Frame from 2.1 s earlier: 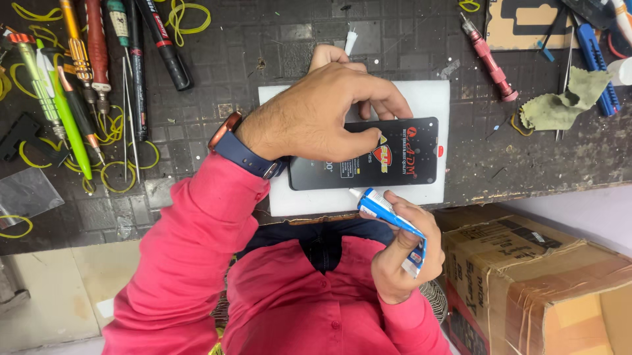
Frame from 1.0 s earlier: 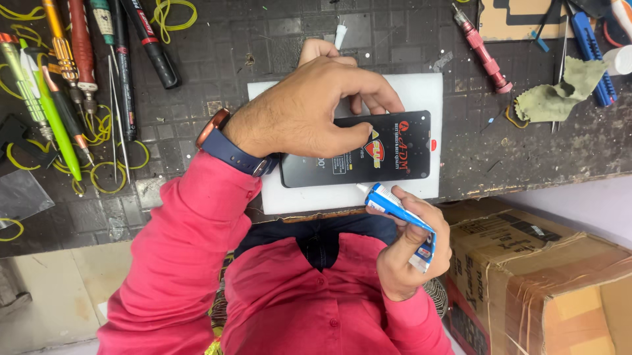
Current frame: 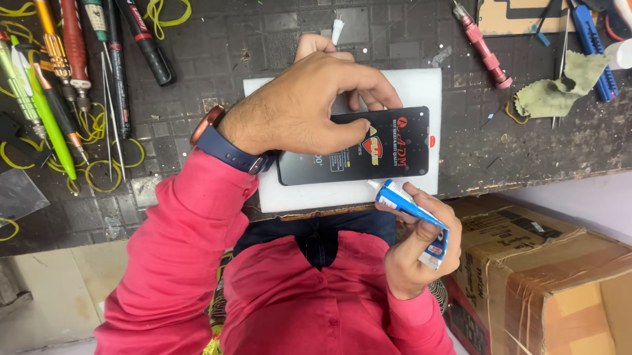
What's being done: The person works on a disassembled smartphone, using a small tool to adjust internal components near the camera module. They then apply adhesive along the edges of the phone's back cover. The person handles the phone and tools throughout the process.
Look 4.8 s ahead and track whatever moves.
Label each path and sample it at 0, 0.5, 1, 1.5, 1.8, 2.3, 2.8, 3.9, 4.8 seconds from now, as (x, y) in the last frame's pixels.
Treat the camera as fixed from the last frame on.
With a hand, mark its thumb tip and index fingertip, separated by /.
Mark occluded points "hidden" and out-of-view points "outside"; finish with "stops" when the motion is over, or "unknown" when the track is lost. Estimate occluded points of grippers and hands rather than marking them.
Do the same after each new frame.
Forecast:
blue and white glue tube: (415, 211) (421, 210) (425, 209) (431, 210) (433, 210) (436, 210) (440, 209) (447, 209) (453, 209)
right hand: (432, 219)/(426, 194) (439, 220)/(431, 193) (443, 219)/(435, 191) (448, 219)/(441, 193) (452, 218)/(445, 194) (457, 219)/(450, 194) (460, 219)/(453, 196) (468, 220)/(465, 195) (475, 219)/(469, 193)

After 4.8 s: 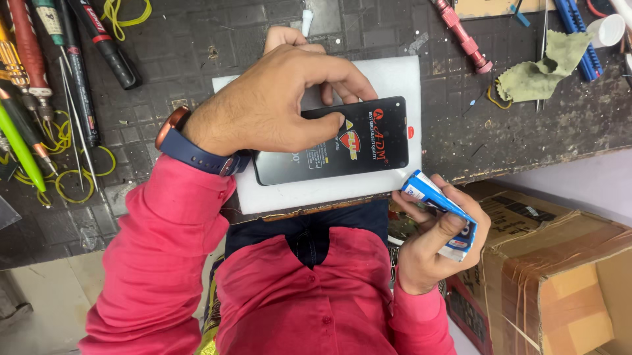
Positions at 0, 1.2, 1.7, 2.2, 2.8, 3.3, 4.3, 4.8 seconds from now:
blue and white glue tube: (440, 203) (528, 180) (482, 138) (484, 134) (475, 141) (471, 143) (467, 144) (463, 147)
left hand: (334, 123)/(364, 105) (331, 124)/(369, 102) (326, 122)/(365, 102) (331, 113)/(364, 95) (317, 104)/(360, 96) (320, 103)/(361, 93) (318, 103)/(356, 94) (318, 110)/(357, 97)
right hand: (462, 212)/(456, 186) (554, 182)/(532, 160) (513, 131)/(483, 123) (507, 130)/(480, 118) (501, 130)/(473, 126) (499, 132)/(472, 128) (494, 133)/(471, 130) (489, 135)/(464, 135)

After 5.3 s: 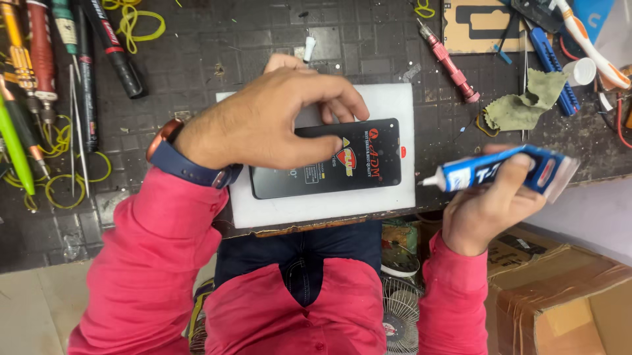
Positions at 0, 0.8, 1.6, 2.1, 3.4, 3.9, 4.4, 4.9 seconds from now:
black smartphone with printed screen film: (325, 159) (331, 153) (336, 146) (329, 133) (327, 143) (330, 146) (330, 140) (330, 140)
blue and white glue tube: (499, 171) (499, 153) (468, 161) (416, 200) (452, 145) (458, 143) (378, 226) (351, 230)
white foam pad: (319, 155) (317, 150) (310, 137) (290, 155) (292, 169) stops
left hand: (336, 147)/(359, 122) (333, 193)/(373, 103) (341, 184)/(345, 65) (344, 162)/(321, 46) (366, 156)/(302, 74) (333, 101)/(336, 84) (326, 100)/(331, 86) (327, 104)/(328, 86)
right hand: (524, 155)/(531, 152) (527, 141)/(502, 137) (486, 136)/(473, 139) (424, 183)/(404, 166) (463, 112)/(436, 140) (483, 121)/(447, 137) (394, 235)/(394, 207) (362, 217)/(366, 218)

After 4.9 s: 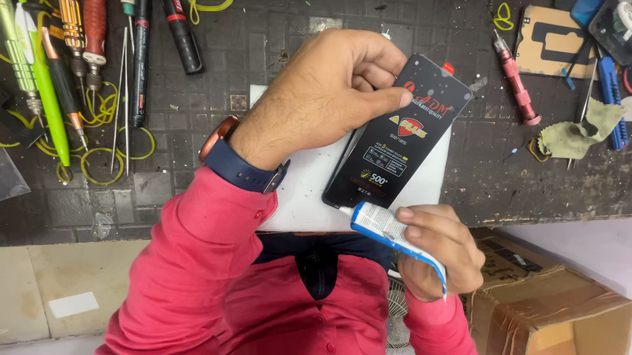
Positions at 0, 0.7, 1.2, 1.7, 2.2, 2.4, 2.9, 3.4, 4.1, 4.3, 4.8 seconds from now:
blue and white glue tube: (400, 237) (393, 234) (398, 236) (402, 235) (409, 234) (413, 234) (419, 234) (426, 234) (433, 234) (434, 233) (439, 234)
right hand: (414, 225)/(418, 227) (395, 228)/(405, 225) (410, 221)/(413, 227) (414, 220)/(415, 225) (424, 220)/(424, 225) (426, 220)/(428, 225) (433, 219)/(434, 225) (441, 217)/(441, 226) (452, 222)/(449, 227) (454, 221)/(453, 228) (459, 225)/(458, 229)

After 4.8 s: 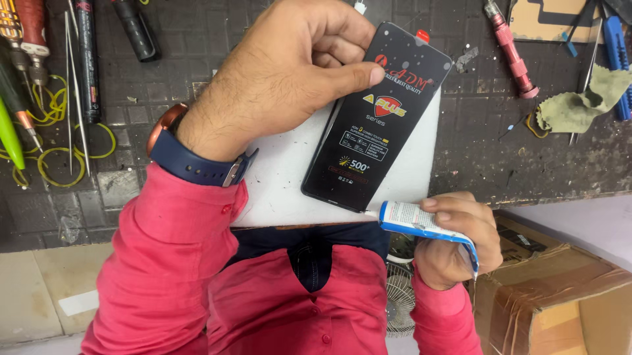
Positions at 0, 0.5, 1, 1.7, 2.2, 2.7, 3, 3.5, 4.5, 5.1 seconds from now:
black smartphone with printed screen film: (375, 119) (376, 118) (376, 118) (380, 119) (380, 118) (380, 118) (380, 119) (380, 119) (365, 127) (367, 133)
blue and white glue tube: (431, 224) (435, 222) (438, 221) (442, 218) (443, 216) (445, 212) (447, 211) (448, 208) (434, 210) (376, 188)
left hand: (376, 75)/(379, 50) (372, 75)/(381, 52) (371, 76)/(381, 56) (376, 77)/(388, 62) (373, 77)/(387, 62) (375, 78)/(389, 58) (376, 79)/(390, 59) (377, 79)/(388, 59) (369, 11)/(365, 68) outside/(358, 44)
right hand: (451, 213)/(451, 218) (456, 209)/(456, 215) (460, 205)/(461, 212) (465, 212)/(466, 212) (465, 210)/(467, 208) (468, 209)/(470, 206) (472, 203)/(472, 204) (476, 198)/(476, 202) (390, 208)/(457, 167) (287, 195)/(403, 168)

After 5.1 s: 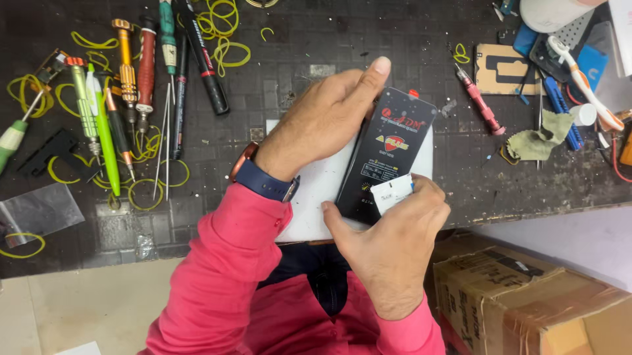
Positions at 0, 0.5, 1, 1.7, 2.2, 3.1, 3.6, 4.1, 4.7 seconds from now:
black smartphone with printed screen film: (386, 156) (387, 155) (379, 149) (366, 155) (366, 155) (373, 167) (379, 166) stops
blue and white glue tube: (395, 193) (397, 192) (391, 171) (377, 152) (370, 150) (373, 170) (380, 172) (382, 178) (516, 247)
white foam pad: (351, 179) (351, 179) (351, 179) (351, 179) (339, 179) (355, 167) (362, 169) stops
left hand: (379, 65)/(372, 101) (374, 65)/(358, 108) (366, 86)/(359, 105) (342, 59)/(325, 108) (314, 150)/(270, 118) (332, 218)/(287, 152) (340, 146)/(313, 139) (326, 126)/(319, 147) (315, 117)/(323, 143)
right hand: (329, 206)/(413, 177) (341, 206)/(417, 175) (336, 189)/(409, 154) (333, 175)/(395, 134) (336, 174)/(391, 142) (368, 194)/(367, 137) (373, 197)/(368, 137) (376, 204)/(375, 148) (590, 267)/(492, 234)

